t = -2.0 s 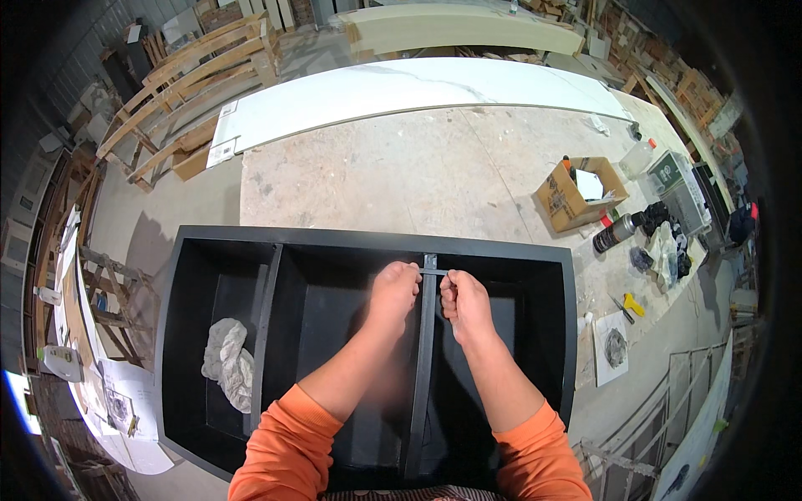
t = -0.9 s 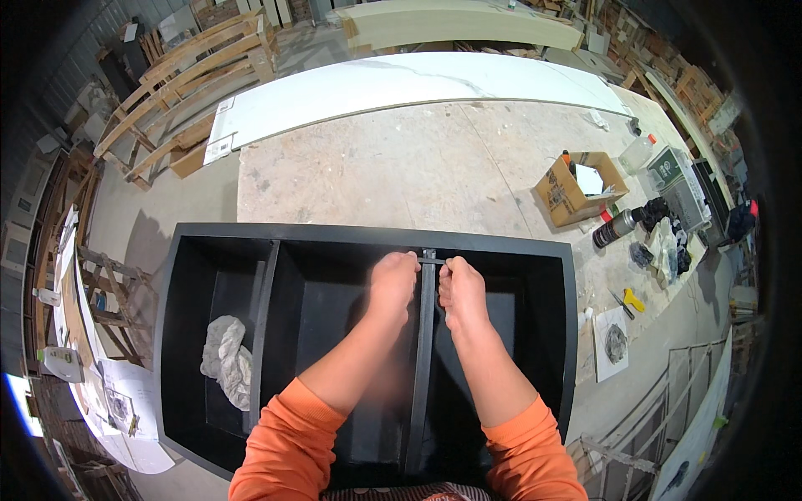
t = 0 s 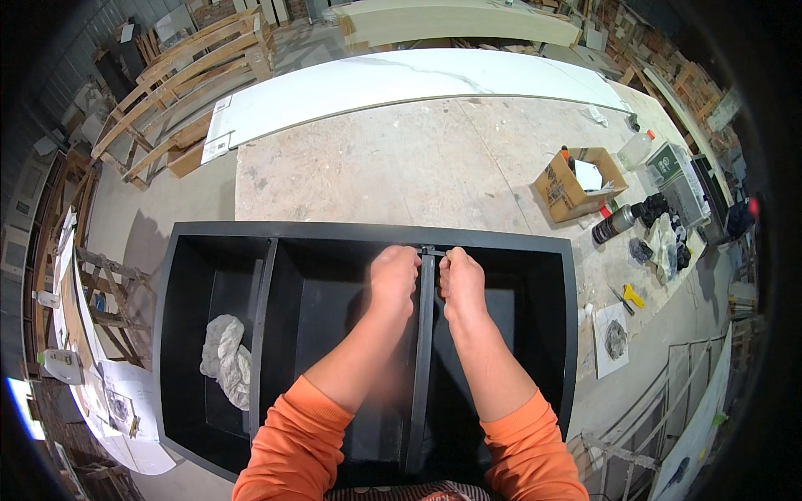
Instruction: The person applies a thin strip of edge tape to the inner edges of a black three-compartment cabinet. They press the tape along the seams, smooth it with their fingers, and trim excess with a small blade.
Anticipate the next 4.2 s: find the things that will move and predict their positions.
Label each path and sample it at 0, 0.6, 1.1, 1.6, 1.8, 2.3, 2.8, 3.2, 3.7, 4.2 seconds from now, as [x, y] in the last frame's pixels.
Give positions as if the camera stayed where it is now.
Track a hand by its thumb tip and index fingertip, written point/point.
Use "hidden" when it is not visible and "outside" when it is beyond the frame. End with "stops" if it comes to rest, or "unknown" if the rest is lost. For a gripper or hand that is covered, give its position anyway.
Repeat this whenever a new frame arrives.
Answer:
thin metal blade: [434, 252] [436, 250] [448, 236] [501, 271] [498, 292] [474, 305] [475, 300] [470, 313] [471, 306] [440, 251]
left hand: [414, 251]/[411, 258] [418, 249]/[413, 258] [399, 241]/[399, 249] [430, 249]/[429, 243] [415, 236]/[410, 236] [416, 285]/[411, 278] [447, 310]/[444, 314] [450, 322]/[446, 325] [440, 326]/[440, 324] [427, 334]/[415, 302]
right hand: [450, 251]/[445, 265] [452, 250]/[450, 262] [472, 241]/[463, 255] [527, 274]/[520, 293] [522, 295]/[514, 311] [499, 305]/[490, 323] [464, 315]/[463, 315] [492, 299]/[487, 301] [472, 307]/[457, 303] [452, 257]/[452, 259]

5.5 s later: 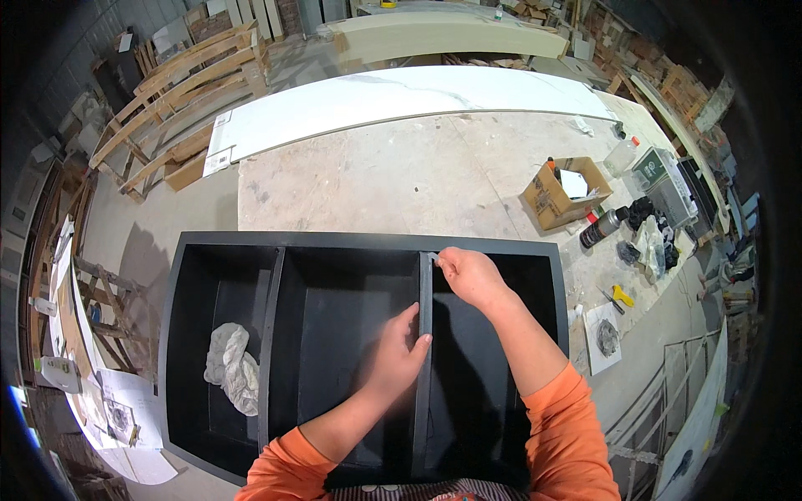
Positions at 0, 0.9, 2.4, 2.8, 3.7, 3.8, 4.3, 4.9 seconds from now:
thin metal blade: [435, 257] [458, 294] [415, 318] [419, 293] [407, 279] [408, 276] [406, 278] [404, 287]
left hand: [428, 338]/[415, 307] [422, 347]/[413, 313] [411, 317]/[403, 314] [420, 289]/[406, 288] [414, 273]/[402, 272] [413, 271]/[402, 270] [410, 270]/[398, 273] [407, 277]/[396, 283]
right hand: [447, 262]/[447, 264] [462, 303]/[455, 300] [419, 321]/[420, 314] [420, 298]/[422, 292] [406, 285]/[407, 280] [406, 282]/[407, 278] [409, 285]/[408, 280] [406, 290]/[406, 285]

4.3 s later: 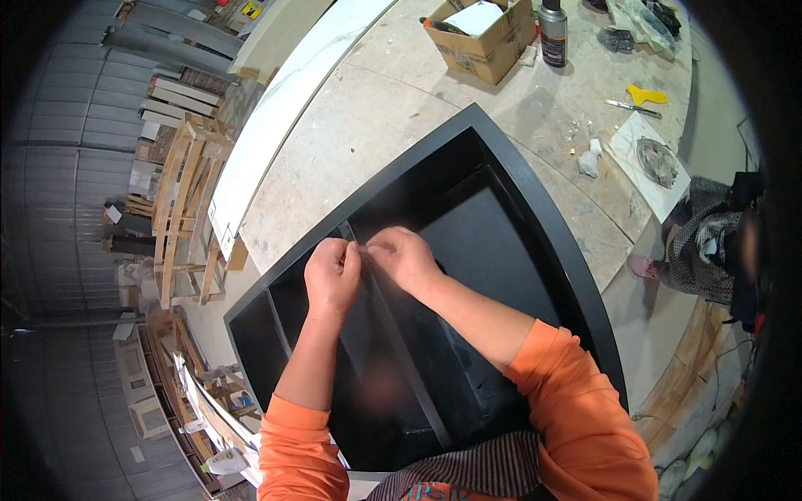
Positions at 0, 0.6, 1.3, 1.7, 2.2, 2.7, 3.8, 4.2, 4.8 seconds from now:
thin metal blade: [362, 248] [365, 257] [370, 269] [381, 286] [392, 307] [412, 342] [448, 408] [454, 425] [460, 436]
left hand: [353, 244]/[348, 251] [354, 251]/[350, 262] [361, 268]/[357, 277] [372, 286]/[367, 293] [385, 309]/[378, 317] [404, 347]/[396, 352] [441, 416]/[429, 423] [450, 435]/[438, 442] [458, 450]/[447, 457]
right hand: [374, 250]/[374, 245] [374, 256]/[374, 250] [382, 268]/[382, 261] [392, 284]/[395, 279] [404, 307]/[403, 299] [421, 341]/[421, 335] [455, 406]/[457, 400] [464, 422]/[467, 415] [467, 431]/[472, 423]

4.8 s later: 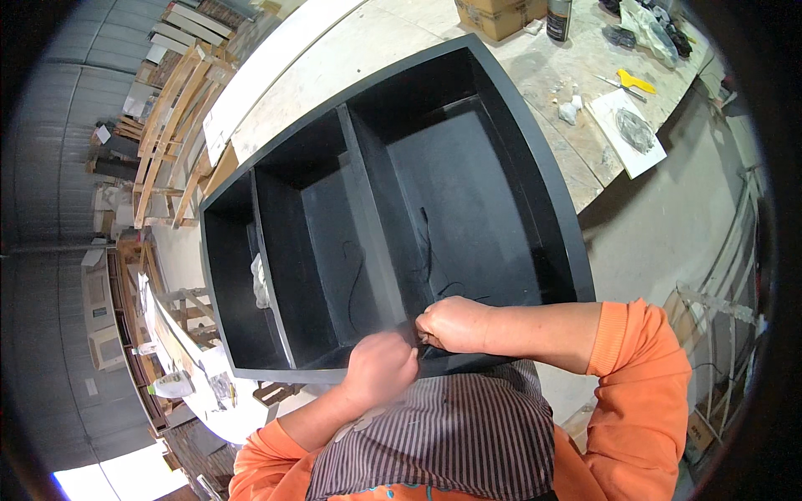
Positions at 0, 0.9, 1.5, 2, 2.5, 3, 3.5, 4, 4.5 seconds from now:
thin metal blade: [419, 341] [423, 345] [389, 306] [376, 220] [357, 143] hidden hidden hidden hidden
left hand: [415, 353]/[403, 359] [414, 362]/[403, 370] [374, 320]/[371, 326] [362, 231]/[361, 221] [341, 153]/[348, 140] [334, 149]/[347, 137] [332, 142]/[343, 132] [331, 143]/[344, 133] [330, 133]/[344, 123]
right hand: [426, 339]/[431, 333] [440, 338]/[434, 332] [408, 302]/[395, 271] [388, 226]/[395, 224] [383, 150]/[375, 140] [361, 172]/[366, 148] [348, 170]/[364, 146] [347, 173]/[365, 145] [345, 155]/[362, 133]

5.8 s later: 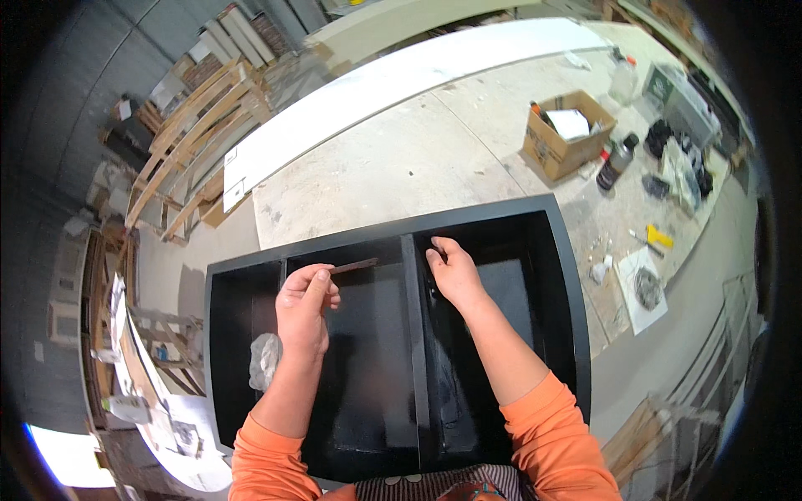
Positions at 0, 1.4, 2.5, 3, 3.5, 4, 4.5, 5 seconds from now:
thin metal blade: [352, 266] [427, 257] [438, 311] [445, 386] [452, 442] [457, 470] [435, 469] [419, 368]
left hand: [325, 273]/[329, 269] [418, 263]/[419, 262] [435, 315]/[433, 317] [444, 389]/[441, 388] [447, 439]/[448, 438] [457, 460]/[457, 455] [451, 450]/[452, 451] [385, 308]/[383, 301]
right hand: [430, 249]/[436, 239] [429, 249]/[441, 248] [436, 307]/[445, 307] [447, 386]/[456, 383] [449, 450]/[456, 449] [450, 479]/[455, 482] [442, 478]/[445, 478] [429, 369]/[430, 368]

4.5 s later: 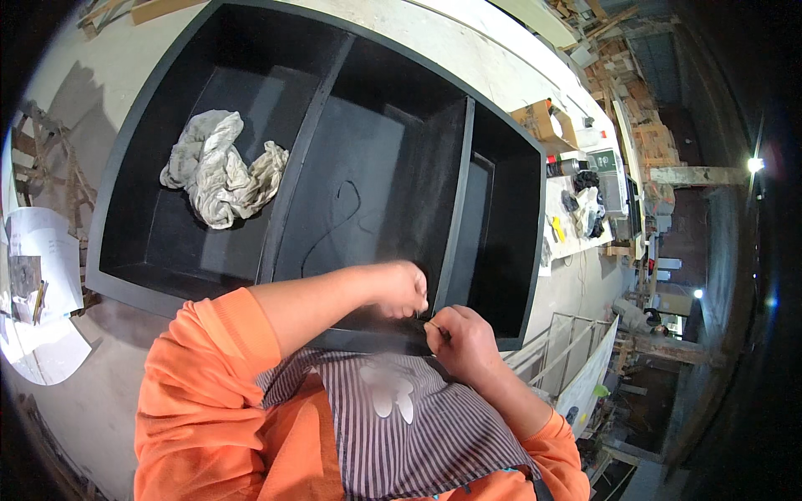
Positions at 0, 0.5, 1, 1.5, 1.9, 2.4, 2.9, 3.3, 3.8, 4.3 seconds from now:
thin metal blade: [425, 321] [468, 197] [459, 139] [464, 145] [467, 137] [469, 123] [467, 109] [449, 112] [502, 210] [493, 234]
left hand: [422, 307]/[414, 312] [453, 135]/[447, 128] [448, 145]/[448, 139] [452, 148]/[455, 143] [452, 141]/[455, 138] [455, 126]/[457, 124] [453, 114]/[456, 111] [412, 114]/[412, 109] [400, 147]/[391, 136] [382, 210]/[364, 208]
right hand: [432, 332]/[440, 330] [478, 201]/[483, 199] [469, 141]/[471, 135] [470, 141]/[468, 157] [473, 132]/[471, 143] [478, 118]/[476, 128] [476, 106]/[474, 116] [467, 107]/[470, 121] [522, 217]/[520, 229] [509, 244]/[503, 255]

